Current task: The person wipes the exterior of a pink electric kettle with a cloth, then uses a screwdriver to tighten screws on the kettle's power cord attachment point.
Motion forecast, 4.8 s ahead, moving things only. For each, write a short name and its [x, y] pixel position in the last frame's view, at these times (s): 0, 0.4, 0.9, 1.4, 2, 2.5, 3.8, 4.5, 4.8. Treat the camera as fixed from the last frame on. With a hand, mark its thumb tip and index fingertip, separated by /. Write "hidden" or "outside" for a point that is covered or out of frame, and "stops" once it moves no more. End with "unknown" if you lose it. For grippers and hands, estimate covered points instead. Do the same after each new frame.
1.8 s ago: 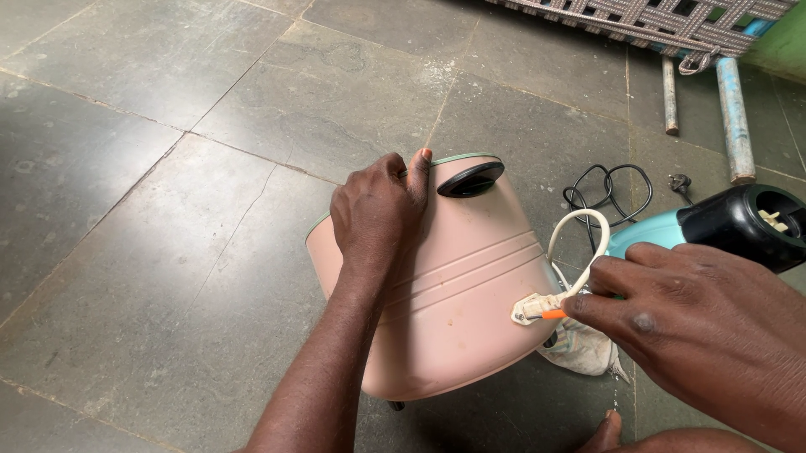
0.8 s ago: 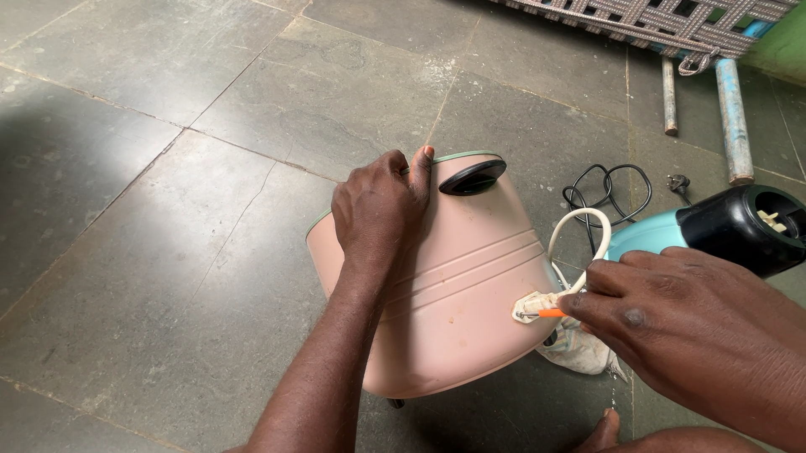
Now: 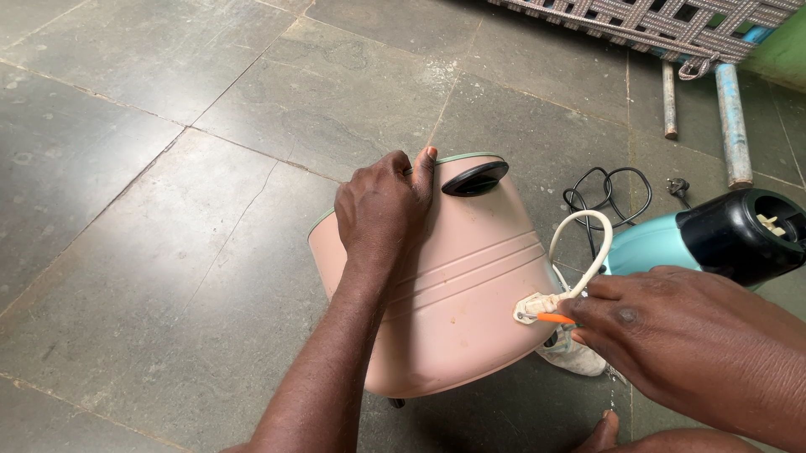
orange and green screwdriver: [555, 318] [544, 314] [535, 313] [532, 312] [527, 312] [535, 313] hidden hidden [530, 315]
right hand: [590, 350]/[565, 310] [591, 338]/[573, 320] [588, 336]/[577, 320] [596, 335]/[560, 301] [604, 335]/[568, 304] [567, 323]/[579, 308] [595, 331]/[568, 304] [579, 338]/[556, 305] [550, 325]/[573, 317]

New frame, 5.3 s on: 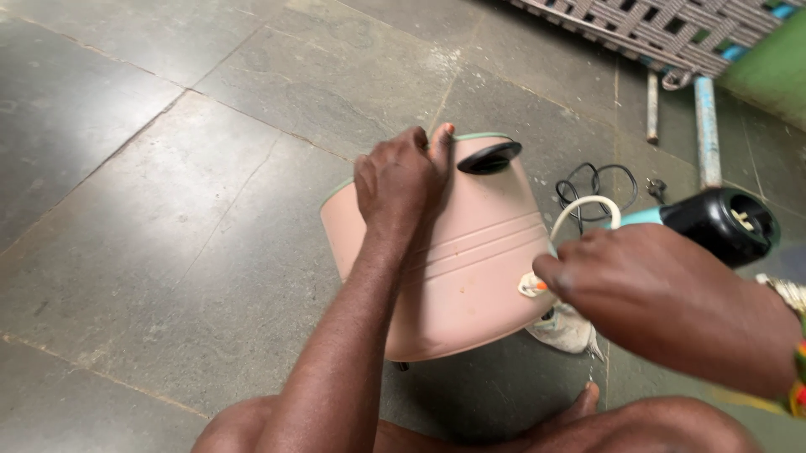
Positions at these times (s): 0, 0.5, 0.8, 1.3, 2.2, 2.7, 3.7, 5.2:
right hand: [590, 297]/[562, 269] [562, 287]/[585, 273] [591, 302]/[572, 277] [556, 286]/[588, 287] [556, 285]/[589, 299] [600, 307]/[581, 279] [586, 295]/[568, 270] [605, 309]/[578, 284]

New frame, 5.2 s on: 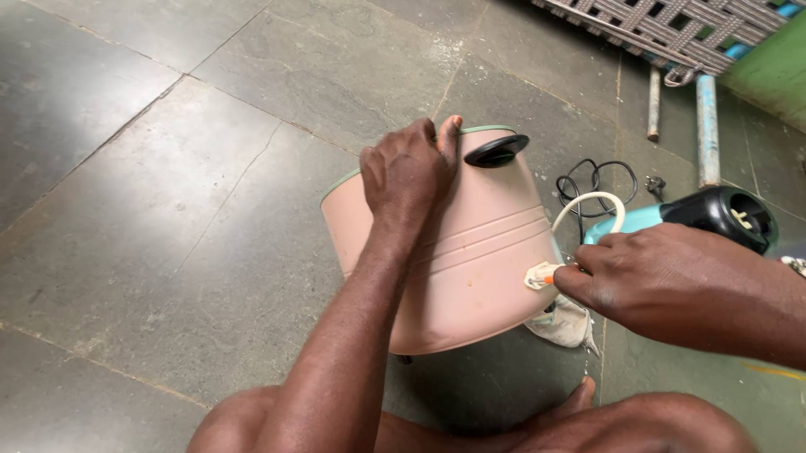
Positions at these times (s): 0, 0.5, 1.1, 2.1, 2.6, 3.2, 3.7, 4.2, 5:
orange and green screwdriver: [549, 279] [562, 281] [554, 280] [551, 273] [560, 279] [561, 274] [562, 275] [571, 277] [577, 275]
left hand: [458, 124]/[434, 149] [469, 121]/[442, 150] [462, 123]/[438, 155] [463, 116]/[438, 146] [465, 119]/[442, 149] [467, 121]/[443, 148] [469, 120]/[447, 151] [475, 117]/[450, 143] [474, 120]/[450, 150]
right hand: [605, 301]/[579, 276] [578, 293]/[610, 291] [598, 300]/[590, 277] [610, 288]/[594, 264] [575, 280]/[599, 283] [598, 287]/[589, 267] [611, 295]/[596, 271] [584, 274]/[617, 283] [606, 293]/[625, 277]

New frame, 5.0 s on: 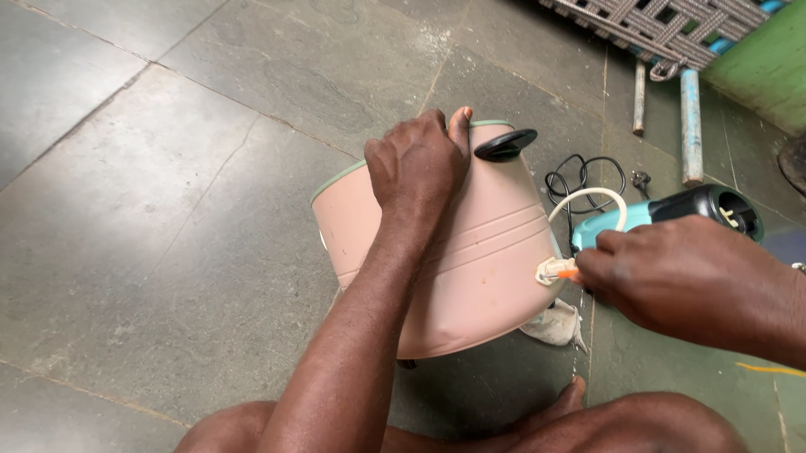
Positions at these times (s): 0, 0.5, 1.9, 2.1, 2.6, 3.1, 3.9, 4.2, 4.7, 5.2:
pink electric kettle: [445, 242] [444, 241] [444, 240] [442, 241] [442, 242] [442, 241] [443, 236] [438, 238] [450, 230] [471, 215]
orange and green screwdriver: [568, 273] [564, 276] [564, 268] [556, 271] [565, 275] [564, 273] [563, 270] [560, 273] [644, 259] [601, 266]
striped off-white cloth: [554, 323] [554, 323] [554, 323] [554, 323] [554, 323] [554, 323] [554, 323] [554, 323] [554, 323] [565, 296]
left hand: [464, 114]/[439, 144] [467, 112]/[440, 140] [463, 115]/[441, 145] [463, 115]/[441, 144] [462, 114]/[439, 147] [466, 111]/[442, 144] [467, 106]/[443, 139] [465, 111]/[440, 146] [453, 107]/[430, 143] [465, 88]/[437, 131]
right hand: [598, 292]/[615, 274] [579, 283]/[615, 273] [590, 283]/[580, 251] [613, 275]/[594, 252] [596, 288]/[597, 268] [616, 284]/[600, 262] [613, 286]/[609, 262] [583, 287]/[598, 277] [630, 294]/[646, 270] [517, 298]/[526, 285]

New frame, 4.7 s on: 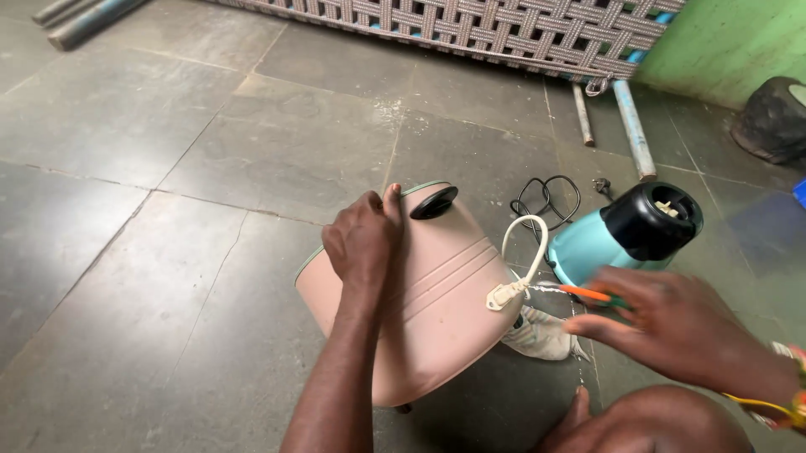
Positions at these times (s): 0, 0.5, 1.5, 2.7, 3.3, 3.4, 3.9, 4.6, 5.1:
pink electric kettle: [411, 293] [426, 277] [412, 284] [427, 288] [434, 286] [427, 279] [434, 283] [437, 290] [433, 293]
orange and green screwdriver: [586, 293] [550, 306] [480, 331] [490, 402] [549, 327] [532, 318] [565, 336] [503, 275] [534, 260]
striped off-white cloth: [542, 335] [548, 331] [443, 346] [449, 386] [492, 356] [484, 357] [480, 386] [480, 427] [480, 427]
left hand: [393, 189]/[382, 219] [399, 173]/[384, 209] [404, 179]/[384, 209] [405, 184]/[389, 217] [407, 183]/[389, 219] [396, 180]/[384, 211] [393, 175]/[378, 216] [399, 182]/[375, 183] [418, 266]/[388, 214]
right hand: [578, 328]/[592, 303] [506, 339]/[513, 325] [477, 333]/[487, 285] [485, 403]/[487, 373] [530, 314]/[524, 295] [514, 319]/[513, 291] [536, 337]/[541, 327] [473, 283]/[479, 248] [515, 296]/[519, 245]

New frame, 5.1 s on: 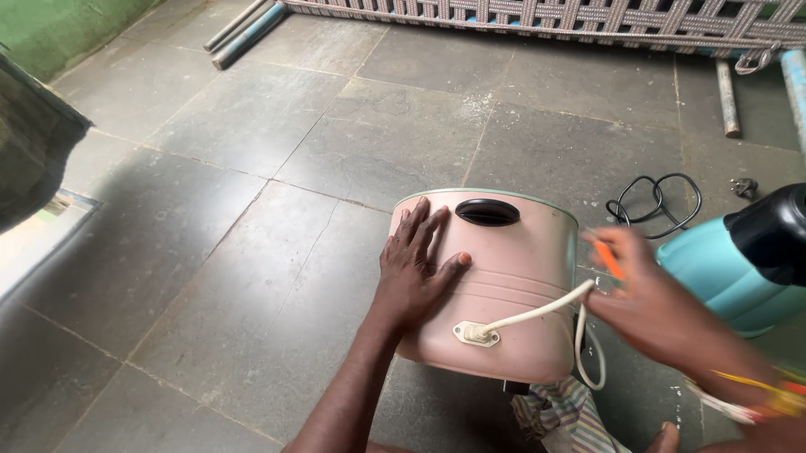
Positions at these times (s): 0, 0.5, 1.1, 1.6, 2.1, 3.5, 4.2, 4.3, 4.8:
pink electric kettle: [485, 287] [480, 291] [471, 297] [471, 298] [469, 297] [461, 296] stops
orange and green screwdriver: [607, 258] [588, 377] [542, 362] [532, 361] [528, 357] [512, 357] [514, 359] [517, 355] [503, 354]
left hand: [468, 260]/[443, 210] [468, 263]/[460, 188] [499, 249]/[464, 197] [501, 249]/[462, 196] [501, 248]/[463, 196] [503, 248]/[468, 197] [501, 247]/[464, 196] stops
right hand: [579, 295]/[592, 240] [601, 400]/[584, 368] [548, 378]/[567, 366] [545, 370]/[565, 373] [540, 365]/[563, 369] [531, 361]/[580, 379] [567, 390]/[560, 367] [577, 382]/[557, 356] [579, 385]/[543, 352]

